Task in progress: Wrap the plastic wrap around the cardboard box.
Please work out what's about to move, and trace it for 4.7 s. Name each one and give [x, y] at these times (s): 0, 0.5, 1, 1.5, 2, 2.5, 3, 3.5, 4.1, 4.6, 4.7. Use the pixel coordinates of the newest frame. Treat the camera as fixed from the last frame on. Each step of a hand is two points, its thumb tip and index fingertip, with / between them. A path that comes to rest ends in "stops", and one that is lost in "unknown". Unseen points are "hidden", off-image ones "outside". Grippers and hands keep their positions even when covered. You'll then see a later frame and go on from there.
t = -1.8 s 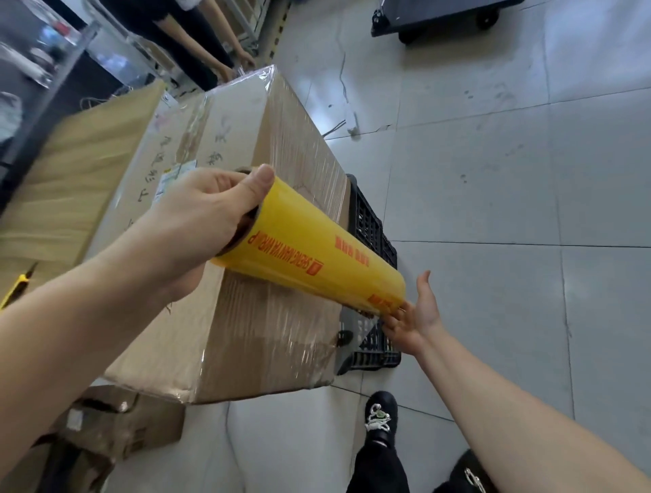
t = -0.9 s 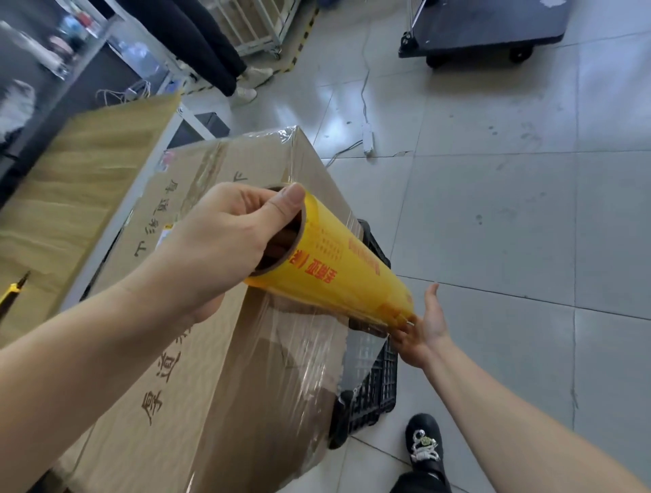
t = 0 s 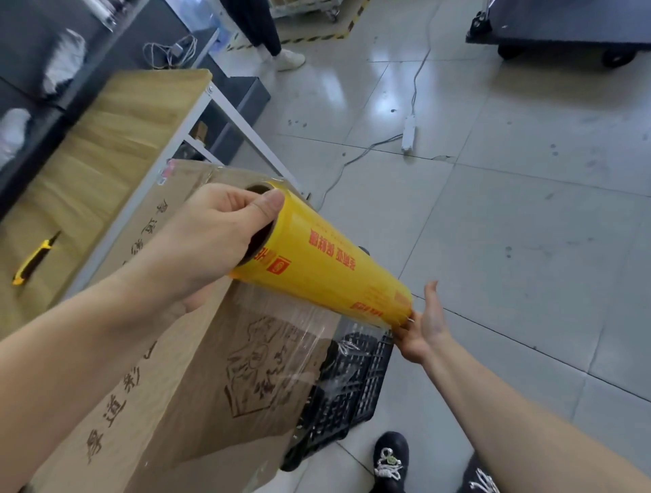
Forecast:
yellow plastic wrap roll: [320, 264] [319, 255] [321, 250] [328, 256] [327, 251] [321, 250] [325, 253] [331, 254] [335, 252] [332, 251] [329, 252]
left hand: [286, 192]/[300, 231] [313, 173]/[280, 237] [305, 180]/[284, 233] [317, 201]/[283, 242] [312, 202]/[287, 230] [315, 182]/[281, 223] [315, 196]/[311, 207] [327, 225]/[309, 235] [317, 270]/[316, 212] [296, 271]/[313, 224] [286, 284]/[299, 257]
right hand: [437, 281]/[393, 298] [418, 264]/[377, 289] [415, 256]/[389, 286] [389, 274]/[379, 288] [396, 279]/[383, 294] [394, 273]/[381, 289] [396, 284]/[389, 291] [404, 273]/[390, 289] [397, 275]/[383, 292] [403, 281]/[392, 292] [409, 270]/[389, 284]

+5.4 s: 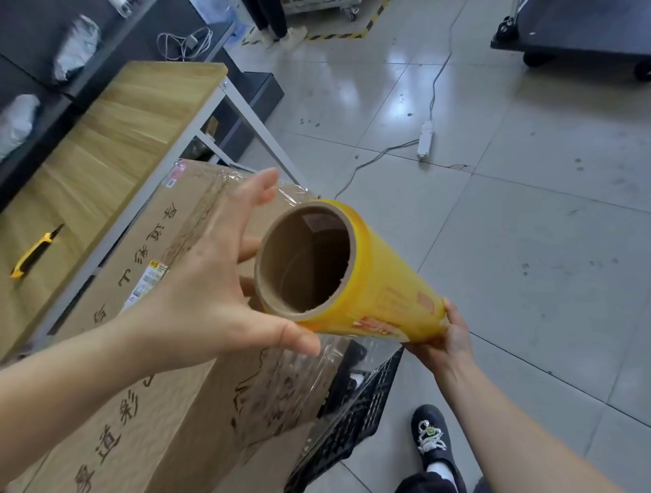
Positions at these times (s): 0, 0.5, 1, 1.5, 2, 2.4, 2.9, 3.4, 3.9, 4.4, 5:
yellow plastic wrap roll: [358, 282] [352, 275] [349, 278] [366, 249] [354, 210] [355, 201] [350, 204] [347, 193] [338, 195] [328, 190] [316, 179]
left hand: [319, 380]/[302, 177] [315, 332]/[305, 198] [275, 263]/[308, 229] [328, 184]/[370, 153] [323, 129]/[343, 116] [336, 112]/[355, 104] [335, 102]/[361, 88] [325, 94]/[342, 91] [313, 102]/[332, 99] [299, 101]/[297, 108] [280, 72]/[275, 70]
right hand: [436, 295]/[417, 290] [437, 292]/[422, 303] [444, 277]/[405, 285] [450, 255]/[420, 267] [429, 239]/[406, 253] [417, 236]/[395, 247] [420, 235]/[397, 251] [417, 225]/[395, 238] [407, 224]/[389, 237] [394, 220]/[385, 233] [381, 204]/[379, 225]

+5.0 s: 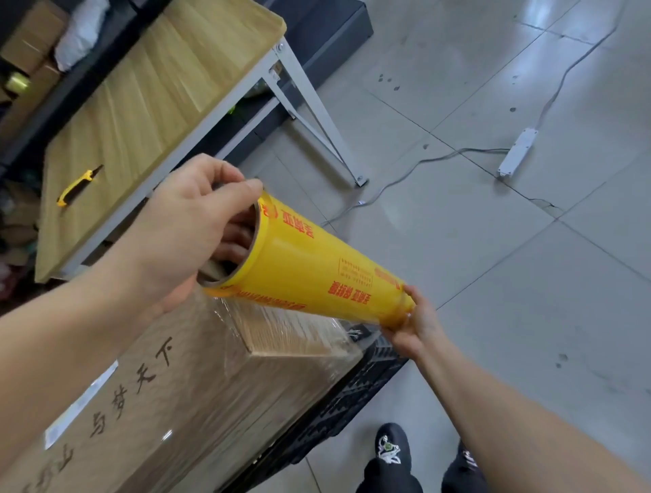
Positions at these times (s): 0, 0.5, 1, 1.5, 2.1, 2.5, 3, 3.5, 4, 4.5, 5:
yellow plastic wrap roll: [308, 266] [295, 251] [299, 230] [288, 219] [259, 188] [237, 177] [220, 166] [203, 169] [184, 185] [159, 217] [143, 228]
left hand: [260, 181]/[248, 185] [244, 147]/[228, 113] [234, 142]/[225, 115] [200, 149]/[222, 170] [169, 119]/[189, 136] [150, 104]/[179, 137] [131, 100]/[164, 131] [123, 113]/[142, 114] [94, 131]/[125, 134] [56, 168]/[95, 171] [30, 176]/[91, 193]
right hand: [395, 283]/[389, 295] [401, 251]/[380, 265] [392, 221]/[383, 249] [378, 191]/[369, 220] [348, 162]/[338, 198] [320, 152]/[311, 184] [286, 145]/[288, 174] [266, 146]/[272, 181] [238, 162]/[259, 196] [208, 193]/[237, 221] [175, 211]/[213, 234]

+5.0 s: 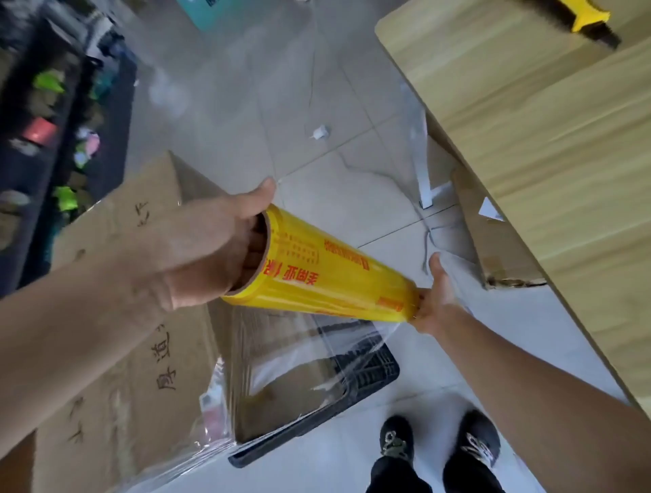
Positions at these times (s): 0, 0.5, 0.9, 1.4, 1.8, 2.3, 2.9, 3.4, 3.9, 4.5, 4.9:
yellow plastic wrap roll: [320, 274] [289, 252] [269, 220] [250, 187] [233, 172] [222, 170] [209, 156] [192, 168] [177, 169] [154, 169] [133, 177]
left hand: [282, 186]/[316, 245] [217, 175]/[256, 210] [218, 156]/[212, 182] [188, 100]/[206, 133] [187, 107]/[180, 115] [159, 70]/[177, 91] [159, 73]/[175, 90] [138, 93]/[154, 120] [138, 100]/[136, 113] [79, 79]/[104, 126] [51, 103]/[70, 139]
right hand: [432, 248]/[402, 289] [393, 216]/[379, 263] [358, 188]/[346, 236] [329, 159]/[315, 203] [308, 151]/[305, 196] [283, 153]/[288, 200] [270, 149]/[268, 187] [253, 154]/[262, 193] [230, 154]/[248, 195] [202, 165]/[230, 198] [182, 176]/[209, 203]

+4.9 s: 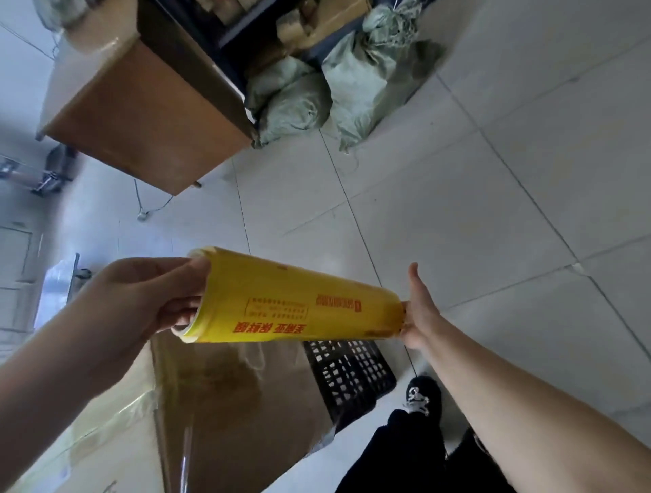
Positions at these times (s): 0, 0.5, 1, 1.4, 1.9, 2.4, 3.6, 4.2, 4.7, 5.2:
yellow plastic wrap roll: [290, 302] [255, 273] [224, 248] [214, 243] [204, 239] [197, 231] [176, 243] [146, 219] [147, 218] [153, 229]

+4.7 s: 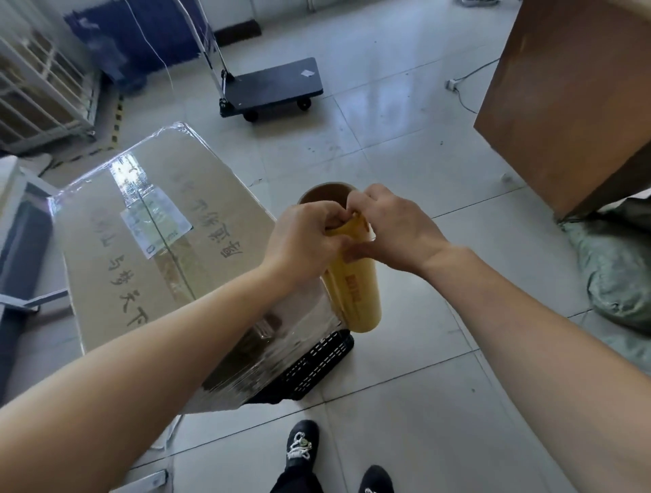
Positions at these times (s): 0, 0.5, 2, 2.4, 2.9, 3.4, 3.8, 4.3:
yellow plastic wrap roll: [348, 262] [339, 266] [234, 375] [185, 432] [189, 438] [185, 436] [184, 444] [181, 465]
left hand: [349, 239]/[354, 222] [314, 281]/[305, 214] [142, 383]/[174, 325] [80, 428]/[105, 372] outside/[9, 446] outside outside outside/[2, 432]
right hand: [343, 253]/[350, 214] [353, 256]/[352, 228] [234, 381]/[252, 342] [179, 435]/[206, 395] [181, 431]/[209, 386] [180, 431]/[207, 389] [172, 438]/[207, 400] [166, 467]/[210, 427]

